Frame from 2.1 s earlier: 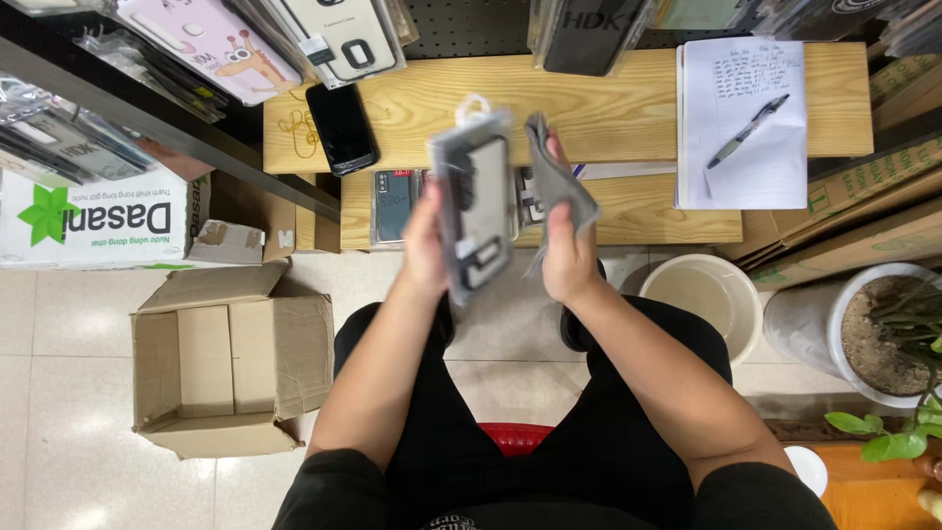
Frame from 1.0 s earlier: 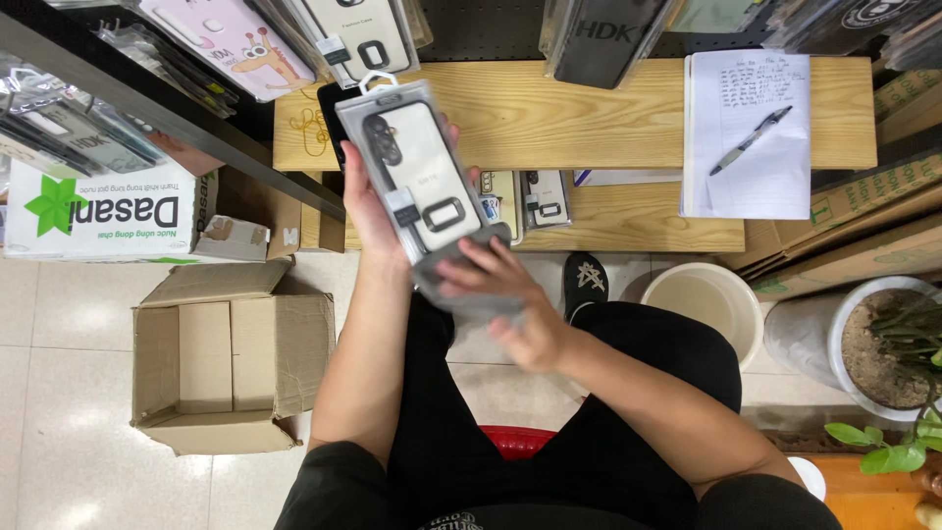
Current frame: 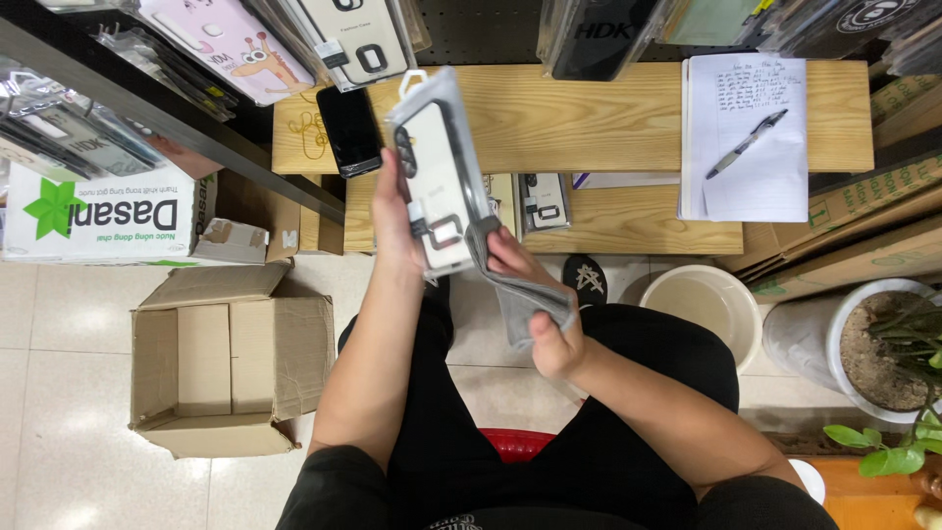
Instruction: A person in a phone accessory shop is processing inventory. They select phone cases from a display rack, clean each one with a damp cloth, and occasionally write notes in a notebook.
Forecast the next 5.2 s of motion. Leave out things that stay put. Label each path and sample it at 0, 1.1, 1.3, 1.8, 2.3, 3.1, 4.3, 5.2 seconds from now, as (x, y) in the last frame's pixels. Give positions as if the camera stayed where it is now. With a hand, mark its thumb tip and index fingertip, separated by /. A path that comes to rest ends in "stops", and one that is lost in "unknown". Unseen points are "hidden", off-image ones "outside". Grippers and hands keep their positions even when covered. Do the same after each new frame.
phone case in clear IRIS box: (439, 177) (402, 161) (410, 167) (525, 229) (492, 204) (515, 223) (514, 227) (414, 180)
grey cleaning cloth: (520, 290) (511, 257) (529, 246) (573, 177) (503, 241) (539, 194) (532, 195) (531, 263)
left hand: (396, 155)/(434, 151) (334, 156)/(373, 135) (338, 172)/(414, 116) (502, 209)/(545, 199) (451, 181)/(520, 175) (510, 202)/(517, 159) (512, 199)/(509, 166) (364, 138)/(406, 134)
right hand: (546, 323)/(489, 267) (528, 256)/(499, 211) (550, 236)/(517, 198) (570, 230)/(555, 146) (473, 332)/(440, 271) (536, 246)/(520, 177) (534, 249)/(514, 178) (554, 229)/(522, 209)

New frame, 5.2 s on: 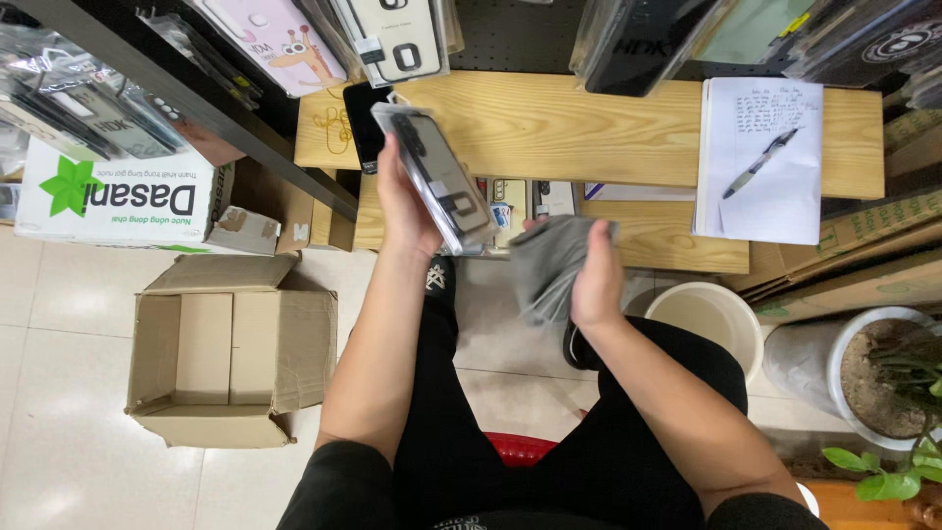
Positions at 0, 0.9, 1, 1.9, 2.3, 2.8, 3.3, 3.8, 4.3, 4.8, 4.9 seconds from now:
phone case in clear IRIS box: (437, 178) (455, 172) (436, 170) (440, 180) (432, 181) (499, 164) (474, 190) (532, 238) (452, 178) (523, 249) (521, 252)
grey cleaning cloth: (552, 265) (491, 252) (486, 263) (544, 219) (535, 248) (607, 210) (578, 209) (545, 192) (487, 261) (560, 191) (543, 196)
left hand: (393, 133)/(431, 132) (401, 141)/(476, 128) (371, 144)/(451, 122) (367, 186)/(426, 141) (385, 222)/(396, 150) (428, 157)/(425, 120) (425, 160)/(468, 152) (506, 175)/(547, 178) (395, 145)/(454, 123) (528, 185)/(555, 191) (525, 184)/(553, 196)
right hand: (579, 233)/(545, 212) (467, 325)/(440, 278) (478, 324)/(447, 282) (558, 236)/(548, 197) (556, 240)/(531, 207) (584, 202)/(589, 198) (609, 192)/(606, 189) (499, 270)/(497, 194) (466, 329)/(437, 282) (546, 273)/(523, 183) (519, 278)/(496, 198)

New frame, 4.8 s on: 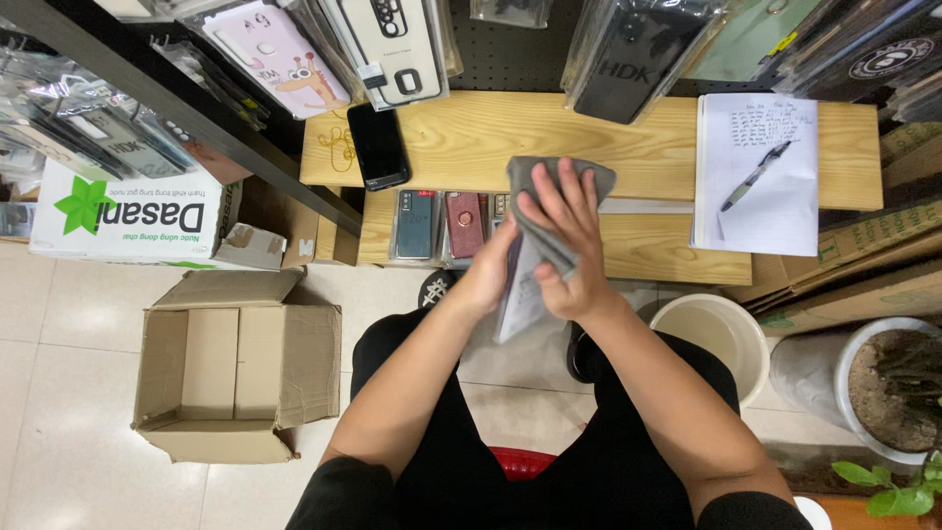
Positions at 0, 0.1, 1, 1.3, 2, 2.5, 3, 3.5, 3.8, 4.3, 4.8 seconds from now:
phone case in clear IRIS box: (523, 262) (521, 265) (522, 244) (486, 225) (508, 209) (559, 237) (490, 195) (505, 185) (558, 234) (458, 194) (477, 177)
grey cleaning cloth: (556, 206) (540, 210) (591, 198) (524, 228) (563, 243) (586, 219) (564, 226) (563, 255) (586, 223) (570, 223) (572, 229)
left hand: (526, 200)/(554, 206) (523, 199)/(551, 210) (480, 188)/(526, 176) (434, 187)/(486, 164) (528, 238)/(471, 143) (579, 309)/(546, 185) (457, 214)/(430, 143) (541, 240)/(477, 148) (574, 308)/(546, 187) (377, 189)/(407, 148) (414, 188)/(434, 153)
right hand: (544, 286)/(521, 199) (518, 290)/(495, 213) (609, 233)/(578, 163) (522, 272)/(507, 215) (589, 247)/(569, 212) (605, 233)/(571, 172) (584, 196)/(559, 210) (567, 255)/(552, 214) (611, 233)/(565, 175) (585, 177)/(588, 203) (592, 242)/(587, 212)

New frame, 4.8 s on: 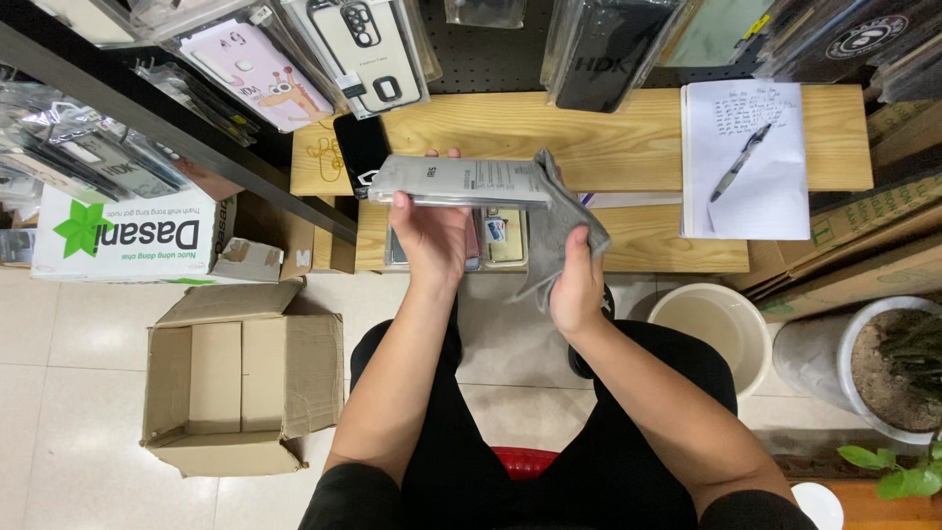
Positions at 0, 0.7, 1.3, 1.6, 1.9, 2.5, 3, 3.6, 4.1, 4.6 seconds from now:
phone case in clear IRIS box: (462, 181) (469, 216) (518, 253) (460, 211) (471, 221) (412, 195) (552, 250) (552, 262) (533, 238) (460, 211)
grey cleaning cloth: (559, 228) (576, 211) (524, 232) (488, 283) (569, 225) (521, 270) (582, 208) (580, 216) (577, 218) (572, 219)
left hand: (399, 196)/(420, 160) (399, 200)/(447, 159) (465, 191)/(527, 188) (395, 174)/(459, 156) (414, 187)/(467, 176) (353, 189)/(393, 145) (563, 304)/(544, 195) (563, 313)/(554, 212) (551, 286)/(534, 196) (507, 242)/(473, 156)
right hand: (578, 240)/(573, 211) (595, 185)/(583, 205) (490, 301)/(462, 245) (467, 358)/(432, 314) (610, 207)/(587, 200) (516, 253)/(517, 311) (614, 239)/(557, 184) (622, 239)/(558, 195) (600, 224)/(559, 182) (613, 227)/(603, 202)

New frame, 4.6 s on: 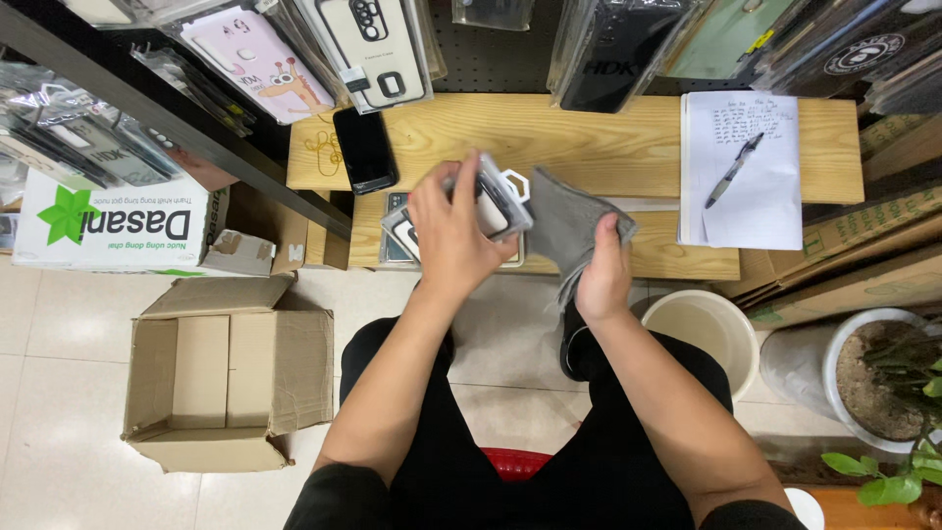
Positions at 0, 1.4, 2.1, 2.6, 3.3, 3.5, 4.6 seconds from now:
phone case in clear IRIS box: (461, 213) (471, 209) (469, 197) (522, 223) (520, 256) (512, 270) (519, 271)
grey cleaning cloth: (571, 225) (556, 244) (554, 247) (565, 219) (573, 225) (536, 220) (526, 207)
left hand: (506, 246)/(476, 158) (512, 244)/(462, 160) (508, 230)/(444, 153) (539, 265)/(504, 179) (513, 234)/(506, 167) (495, 219)/(517, 168) (495, 204)/(529, 199)
right hand: (612, 234)/(602, 209) (564, 224)/(531, 199) (603, 205)/(594, 222) (581, 219)/(545, 187) (610, 245)/(554, 184) (517, 292)/(496, 220) (535, 258)/(508, 187)

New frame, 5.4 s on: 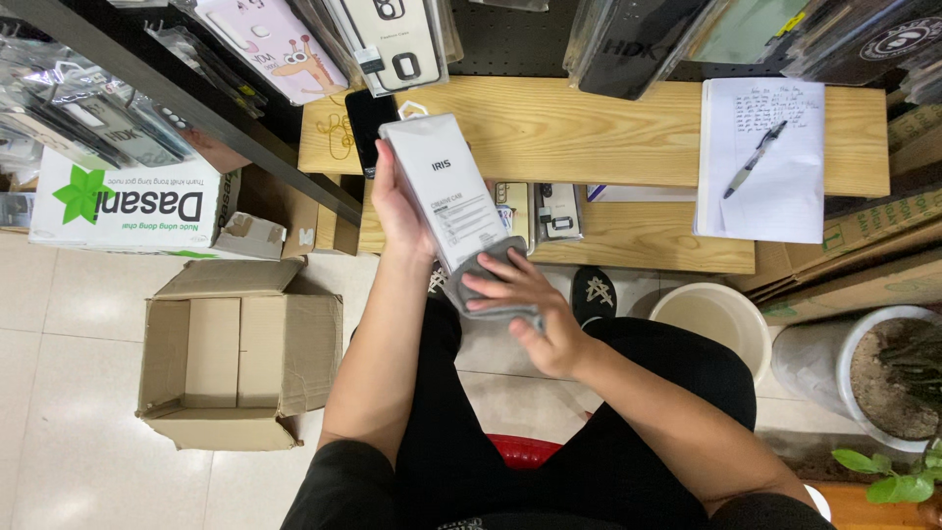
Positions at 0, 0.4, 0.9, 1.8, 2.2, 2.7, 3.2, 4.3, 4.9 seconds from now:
phone case in clear IRIS box: (447, 200) (491, 215) (453, 193) (443, 191) (456, 204) (491, 227) (496, 230) (520, 277) (540, 277)
grey cleaning cloth: (495, 283) (599, 207) (512, 240) (541, 233) (592, 201) (617, 152) (601, 168) (615, 158) (615, 158)
left hand: (387, 145)/(431, 130) (443, 153)/(501, 150) (394, 148)/(451, 119) (374, 166)/(423, 145) (381, 154)/(461, 129) (451, 167)/(516, 165) (457, 169)/(519, 171) (527, 189)/(573, 213) (544, 244)/(573, 182)
right hand: (513, 330)/(467, 316) (625, 217)/(613, 186) (522, 277)/(493, 234) (546, 241)/(534, 198) (639, 173)/(620, 181) (655, 152)/(636, 156) (621, 170)/(623, 182) (568, 227)/(559, 212) (605, 201)/(600, 219)

